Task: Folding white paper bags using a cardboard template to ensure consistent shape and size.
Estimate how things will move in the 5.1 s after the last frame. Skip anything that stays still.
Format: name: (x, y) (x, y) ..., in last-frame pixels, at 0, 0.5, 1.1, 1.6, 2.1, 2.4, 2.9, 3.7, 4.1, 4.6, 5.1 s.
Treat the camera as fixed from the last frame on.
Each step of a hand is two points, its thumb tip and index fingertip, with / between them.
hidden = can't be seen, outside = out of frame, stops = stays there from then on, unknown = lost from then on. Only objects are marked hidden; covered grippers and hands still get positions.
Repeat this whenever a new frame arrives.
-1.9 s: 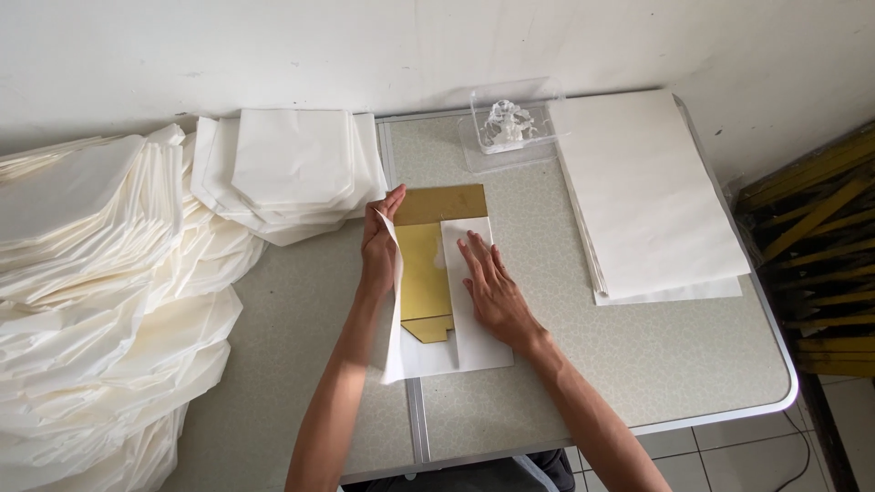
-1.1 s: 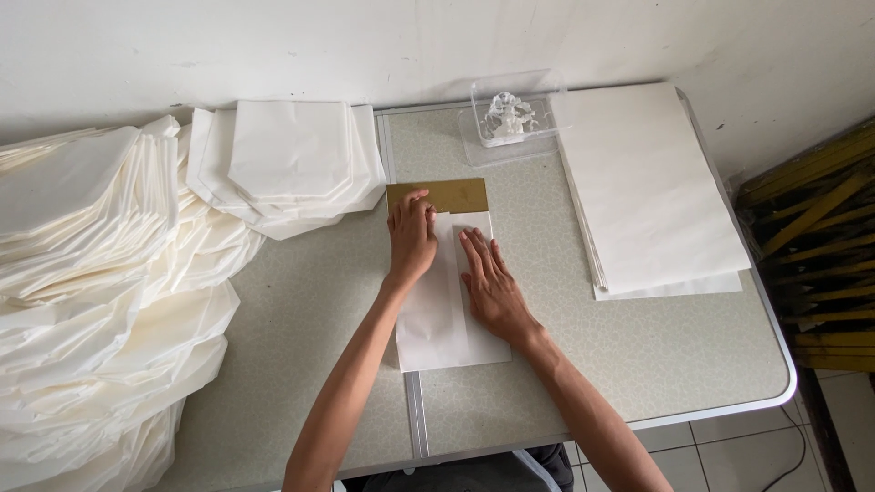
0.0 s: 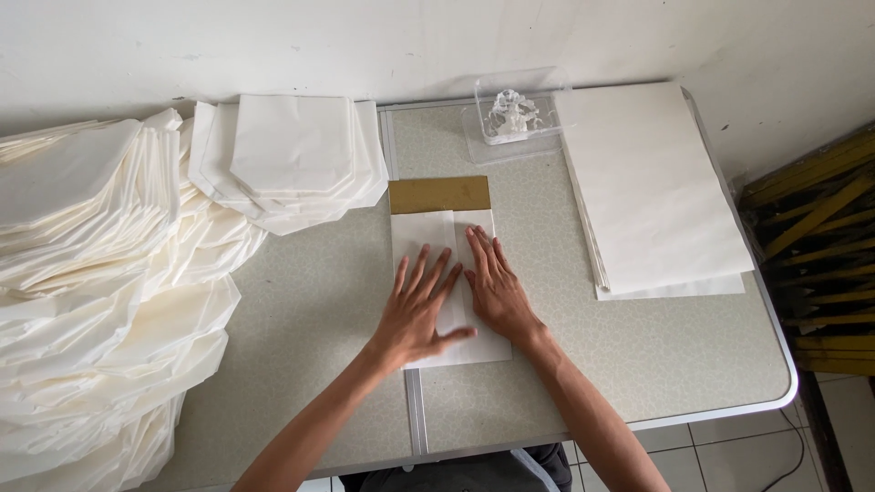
left hand: (483, 337)/(461, 267) (457, 236)/(459, 210) (464, 289)/(461, 259) (454, 205)/(446, 192) (452, 217)/(443, 191) (459, 225)/(446, 188) (466, 304)/(446, 227) (448, 313)/(421, 224) (479, 335)/(450, 252) (467, 368)/(439, 273) (484, 318)/(427, 249)
right hand: (467, 270)/(466, 229) (466, 269)/(466, 229) (466, 270)/(468, 229) (467, 269)/(467, 229) (467, 269)/(466, 228) (468, 267)/(470, 226) (473, 265)/(470, 225) (476, 264)/(470, 225) (476, 265)/(469, 226) (476, 264)/(470, 225) (487, 261)/(506, 216)

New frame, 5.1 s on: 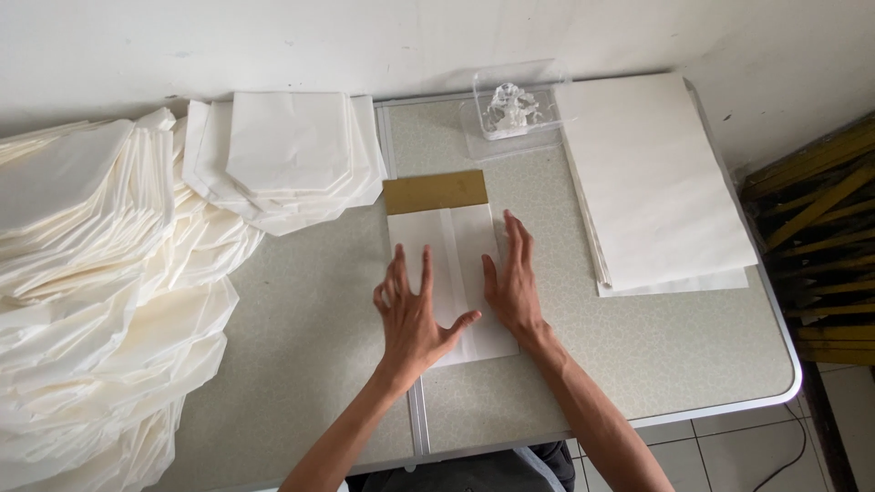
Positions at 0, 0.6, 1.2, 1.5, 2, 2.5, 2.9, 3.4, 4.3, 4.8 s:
white paper bag: (448, 284) (445, 297) (451, 283) (470, 261) (489, 244) (495, 246) (505, 236) (504, 237) (449, 271) (450, 272)
brown cardboard template: (435, 191) (417, 196) (431, 181) (472, 153) (510, 138) (511, 136) (531, 129) (534, 129) (434, 171) (425, 181)
left hand: (485, 317)/(426, 248) (423, 259)/(400, 259) (413, 247)/(412, 254) (428, 274)/(425, 271) (453, 296)/(444, 279) (436, 274)/(439, 276) (443, 285)/(438, 297) (426, 273)/(433, 278) (405, 278)/(404, 285) (447, 266)/(435, 261)
right hand: (487, 259)/(505, 213) (488, 259)/(528, 208) (498, 254)/(517, 214) (521, 243)/(545, 211) (525, 237)/(565, 196) (535, 240)/(565, 205) (547, 233)/(578, 199) (543, 231)/(576, 200) (497, 264)/(519, 216) (487, 261)/(509, 214)

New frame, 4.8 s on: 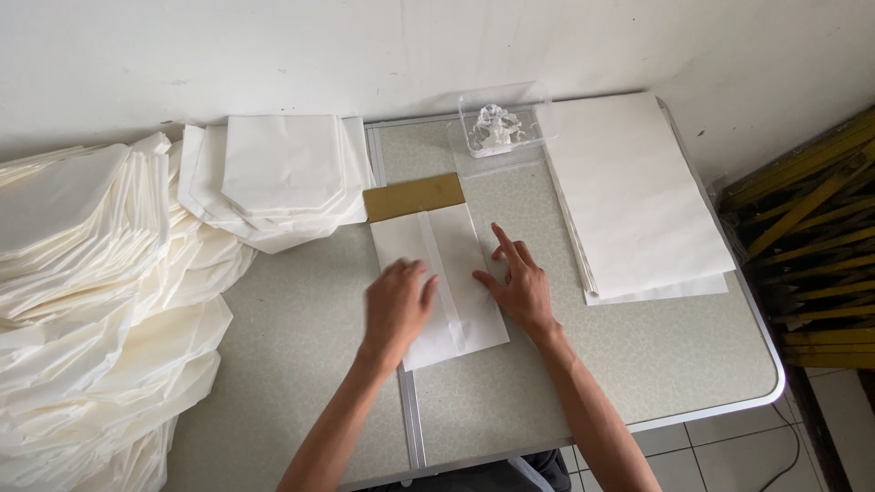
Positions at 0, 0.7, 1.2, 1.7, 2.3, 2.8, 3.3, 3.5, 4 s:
left hand: (437, 278)/(425, 274) (471, 241)/(469, 207) (496, 288)/(490, 250) (487, 291)/(489, 247) (497, 295)/(488, 247) (474, 271)/(480, 247) (438, 295)/(439, 255) (446, 319)/(433, 255) (445, 350)/(439, 258)
right hand: (476, 273)/(496, 227) (498, 342)/(500, 257) (494, 294)/(500, 230) (498, 291)/(509, 220) (506, 311)/(502, 231) (485, 311)/(496, 239) (450, 296)/(448, 242) (444, 312)/(437, 259) (459, 338)/(469, 249)

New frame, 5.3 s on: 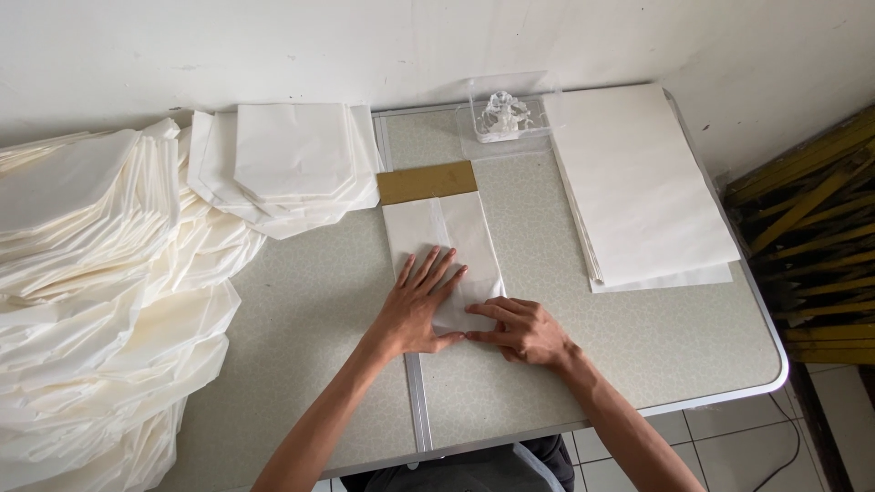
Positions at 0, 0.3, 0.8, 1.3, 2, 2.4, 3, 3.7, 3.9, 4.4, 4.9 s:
left hand: (464, 340)/(467, 270) (462, 340)/(468, 269) (462, 317)/(462, 277) (458, 312)/(447, 264) (442, 298)/(445, 263) (443, 298)/(446, 263) (443, 297)/(446, 262) (453, 306)/(448, 264) (453, 305)/(448, 263) (453, 306)/(448, 264) (443, 293)/(447, 270)
right hand: (502, 321)/(468, 338) (505, 323)/(476, 331) (496, 339)/(481, 328) (513, 275)/(490, 271) (515, 131)/(494, 132) (510, 132)/(498, 134) (509, 132)/(499, 133) (462, 346)/(453, 338) (471, 346)/(460, 338) (469, 344)/(465, 337) (469, 302)/(465, 261)

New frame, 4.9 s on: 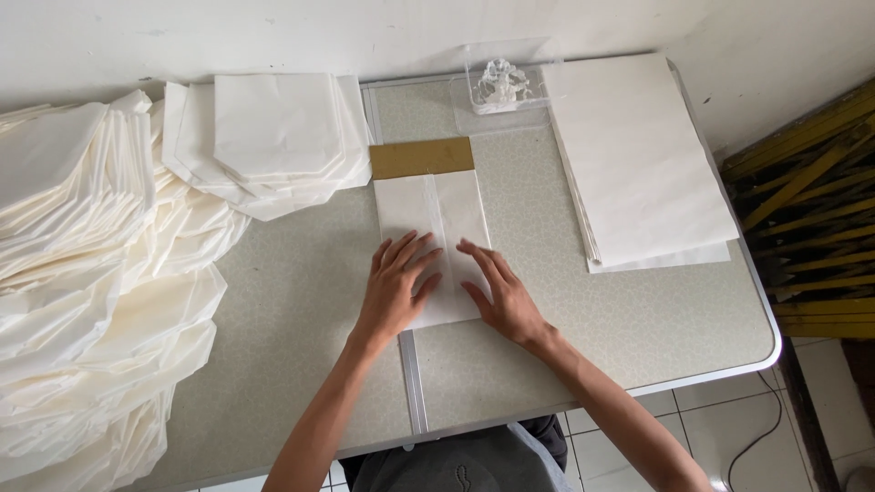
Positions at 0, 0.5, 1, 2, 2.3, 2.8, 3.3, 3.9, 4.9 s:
left hand: (438, 276)/(442, 252) (419, 312)/(412, 249) (399, 291)/(399, 250) (478, 269)/(482, 241) (480, 276)/(486, 237) (507, 299)/(485, 235) (510, 306)/(484, 234) (511, 308)/(485, 234) (480, 265)/(488, 237)
right hand: (464, 285)/(460, 243) (460, 277)/(474, 209) (481, 279)/(488, 207) (490, 264)/(484, 213) (483, 284)/(479, 214) (499, 266)/(486, 212) (497, 269)/(487, 206) (492, 273)/(488, 204) (494, 263)/(482, 216)

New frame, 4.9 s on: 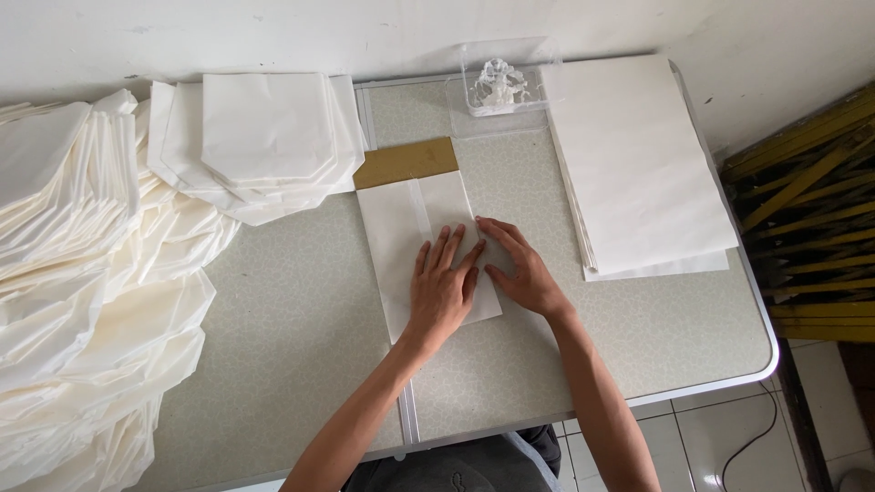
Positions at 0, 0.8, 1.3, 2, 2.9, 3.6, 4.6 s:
left hand: (475, 271)/(484, 243) (475, 267)/(482, 243) (476, 266)/(482, 243) (476, 266)/(483, 241) (477, 269)/(482, 243) (476, 285)/(482, 243) (493, 283)/(483, 241)
right hand: (490, 270)/(478, 222) (487, 269)/(478, 223) (488, 270)/(479, 220) (492, 265)/(481, 222) (486, 284)/(475, 221) (465, 308)/(477, 226) (495, 257)/(490, 215)

